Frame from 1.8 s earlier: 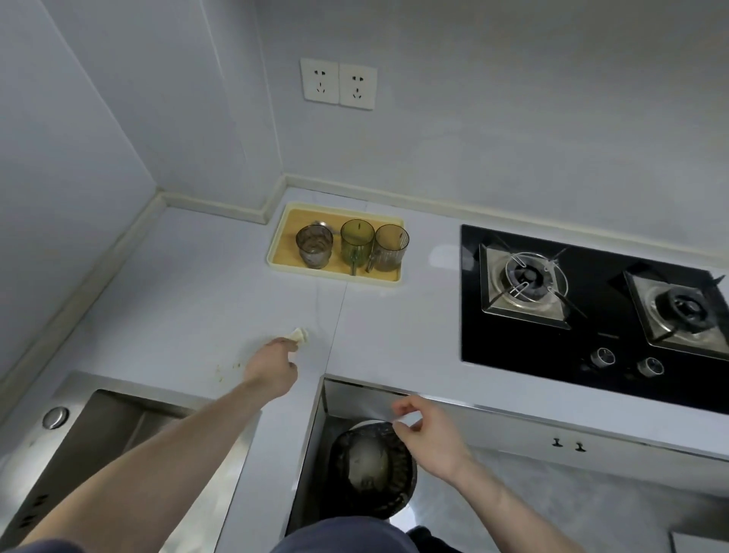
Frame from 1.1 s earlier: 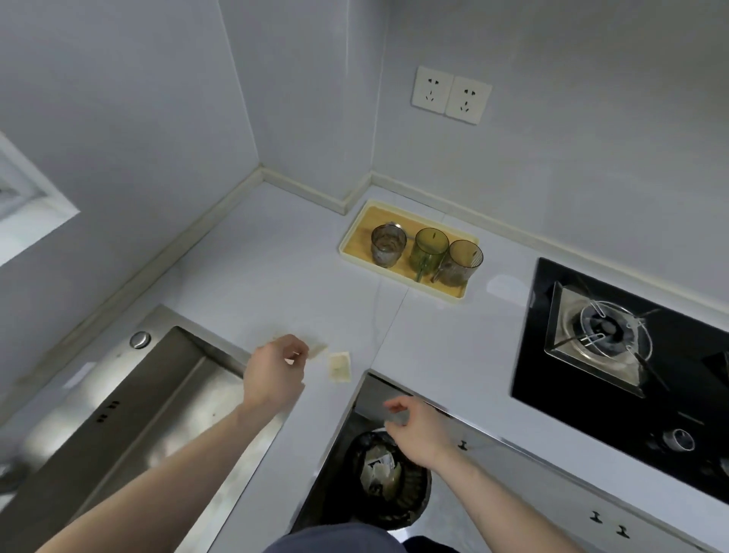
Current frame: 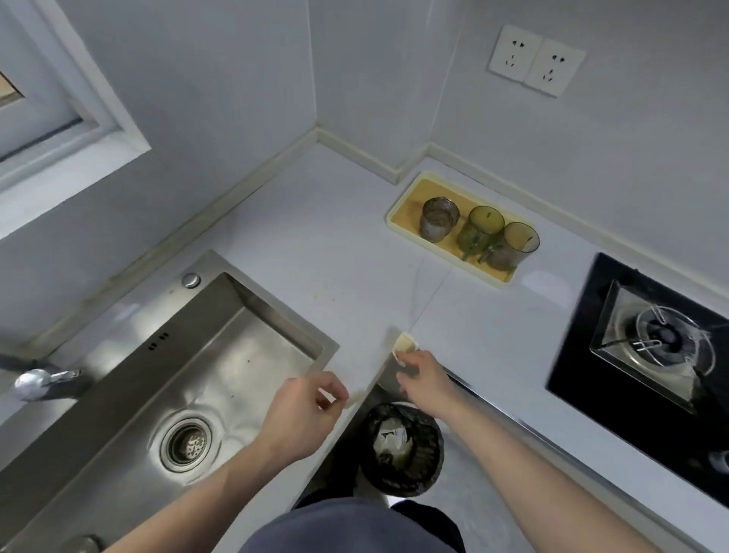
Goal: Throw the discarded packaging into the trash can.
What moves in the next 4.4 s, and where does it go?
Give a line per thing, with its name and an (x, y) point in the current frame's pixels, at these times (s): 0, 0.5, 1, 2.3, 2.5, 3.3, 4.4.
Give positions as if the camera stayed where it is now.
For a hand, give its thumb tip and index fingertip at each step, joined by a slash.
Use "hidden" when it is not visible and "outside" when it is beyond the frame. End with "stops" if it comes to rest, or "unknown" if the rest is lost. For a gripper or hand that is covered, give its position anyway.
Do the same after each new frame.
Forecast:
small pale yellow packet: (404, 345) (512, 421) (487, 463) hidden hidden hidden hidden
left hand: (338, 398)/(344, 403) (416, 447)/(427, 449) (392, 425)/(401, 426) outside outside outside outside
right hand: (398, 375)/(394, 356) (487, 449)/(490, 426) (468, 489)/(464, 480) outside outside outside outside

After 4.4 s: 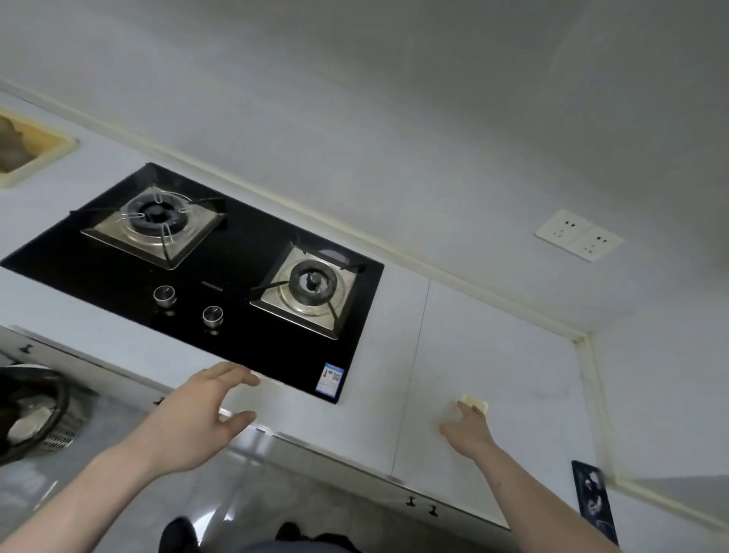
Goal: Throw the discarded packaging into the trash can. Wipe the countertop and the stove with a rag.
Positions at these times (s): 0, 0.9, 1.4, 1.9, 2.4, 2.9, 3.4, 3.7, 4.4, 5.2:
small pale yellow packet: (475, 405) (475, 405) (432, 374) (171, 388) outside outside hidden hidden hidden hidden
left hand: (255, 415)/(260, 384) (247, 473)/(248, 437) (245, 472)/(245, 435) (35, 507)/(38, 463) outside outside outside outside unknown
right hand: (441, 428)/(457, 404) (445, 417)/(450, 412) (430, 406)/(437, 382) (173, 429)/(166, 395) outside outside outside outside unknown

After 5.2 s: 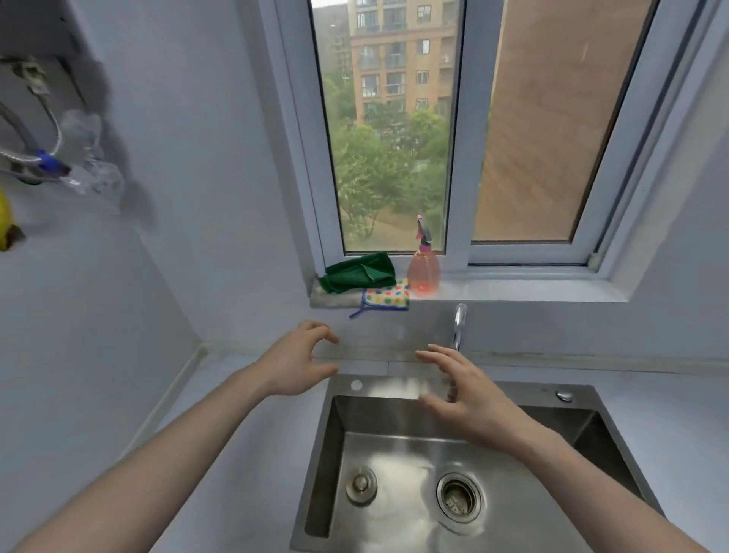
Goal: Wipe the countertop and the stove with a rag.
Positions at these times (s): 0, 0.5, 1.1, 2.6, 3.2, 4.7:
green rag: (359, 274) (360, 270) (364, 265) (275, 507) outside outside
left hand: (338, 367)/(338, 343) (335, 293)/(340, 288) (334, 249)/(346, 245) (267, 461)/(256, 470) (343, 494)/(344, 502) outside
right hand: (419, 395)/(415, 351) (421, 358)/(426, 322) (406, 365)/(414, 332) (269, 477)/(286, 494) (354, 548)/outside outside

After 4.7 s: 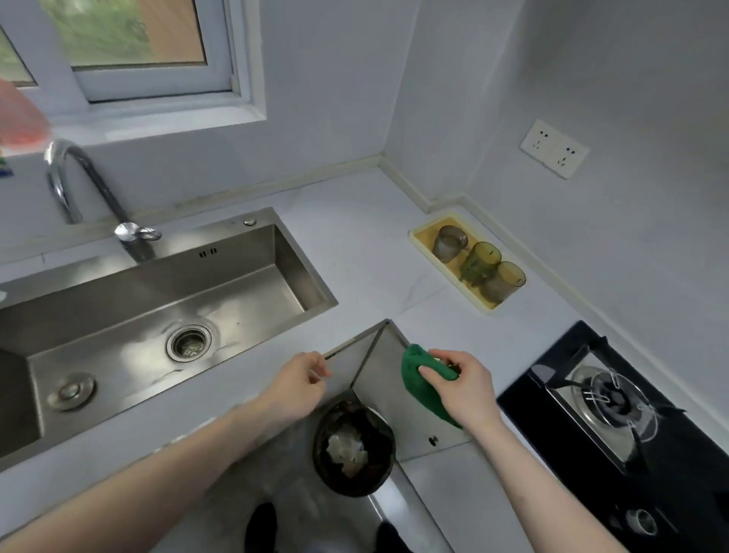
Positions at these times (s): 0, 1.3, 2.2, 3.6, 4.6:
green rag: (425, 382) (434, 372) (378, 456) (37, 444) outside
trash can with black liner: (353, 447) (352, 449) (326, 510) outside outside
left hand: (319, 385)/(328, 378) (345, 479)/(334, 478) outside outside outside
right hand: (422, 367)/(426, 353) (430, 391)/(429, 367) (396, 464)/(368, 441) (11, 479)/(41, 427) outside

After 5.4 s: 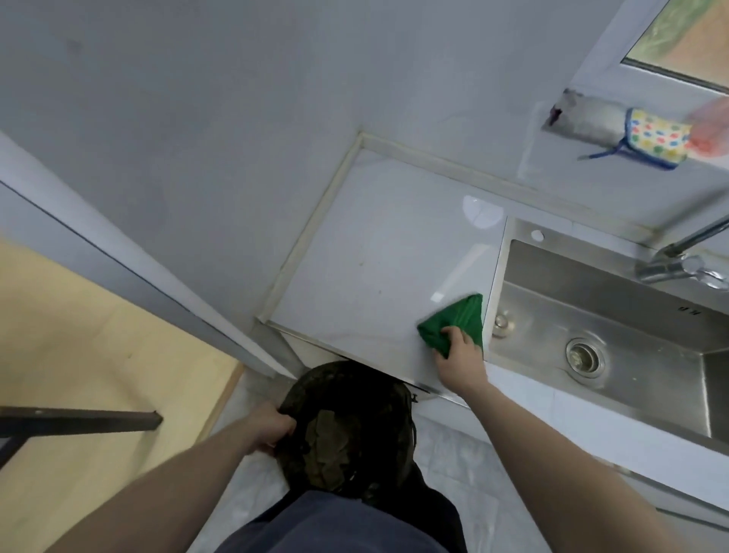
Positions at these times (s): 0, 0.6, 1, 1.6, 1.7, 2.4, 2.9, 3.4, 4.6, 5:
green rag: (453, 323) (347, 378) (402, 291) (397, 257) (389, 262) (336, 352) (384, 219) (359, 230) (331, 291) (310, 278)
trash can with black liner: (345, 433) (329, 430) (318, 425) (313, 421) (313, 421) (304, 423) (303, 419) (305, 419) (301, 420) (296, 416)
left hand: (290, 435)/(292, 431) (279, 431)/(281, 429) (261, 430)/(261, 426) (258, 420)/(255, 426) (256, 418)/(254, 425) (248, 416)/(244, 419) (246, 407)/(242, 412) (246, 406)/(245, 412) (243, 405)/(242, 407) (237, 411)/(236, 413)
right hand: (435, 353)/(441, 337) (351, 392)/(347, 370) (414, 284)/(405, 278) (392, 271)/(394, 254) (390, 278)/(388, 262) (347, 336)/(337, 335) (395, 226)/(392, 215) (355, 248)/(355, 233) (343, 282)/(331, 273) (294, 300)/(295, 291)

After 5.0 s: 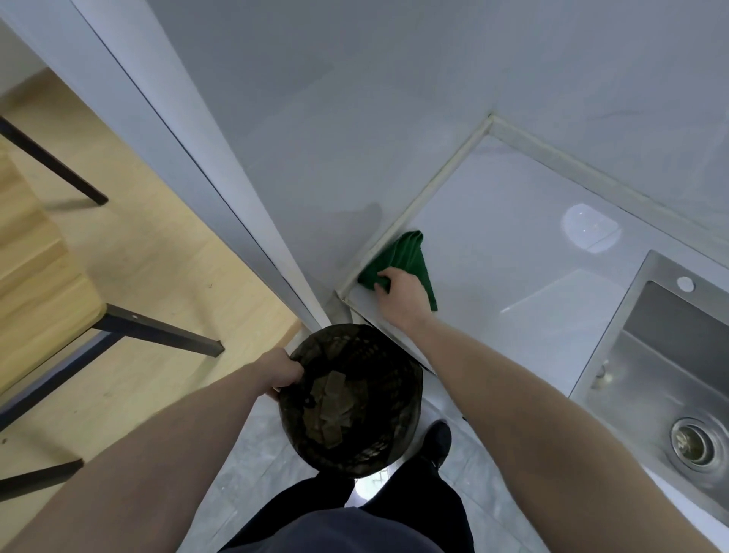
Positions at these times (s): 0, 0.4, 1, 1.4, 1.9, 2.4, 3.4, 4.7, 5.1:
green rag: (400, 266) (371, 292) (411, 310) (438, 302) (368, 413) (592, 389) (671, 507) outside outside
trash can with black liner: (350, 400) (338, 391) (341, 398) (348, 402) (349, 412) (402, 458) outside outside outside
left hand: (297, 377)/(295, 377) (290, 360)/(283, 364) (290, 370)/(285, 371) (295, 382)/(292, 382) (302, 391)/(303, 393) (350, 441)/(347, 429) outside/(473, 548) outside outside
right hand: (379, 284)/(380, 275) (356, 311)/(351, 308) (427, 290)/(418, 285) (414, 330)/(423, 315) (379, 411)/(382, 400) (589, 416)/(601, 402) (630, 529)/(637, 483) outside outside

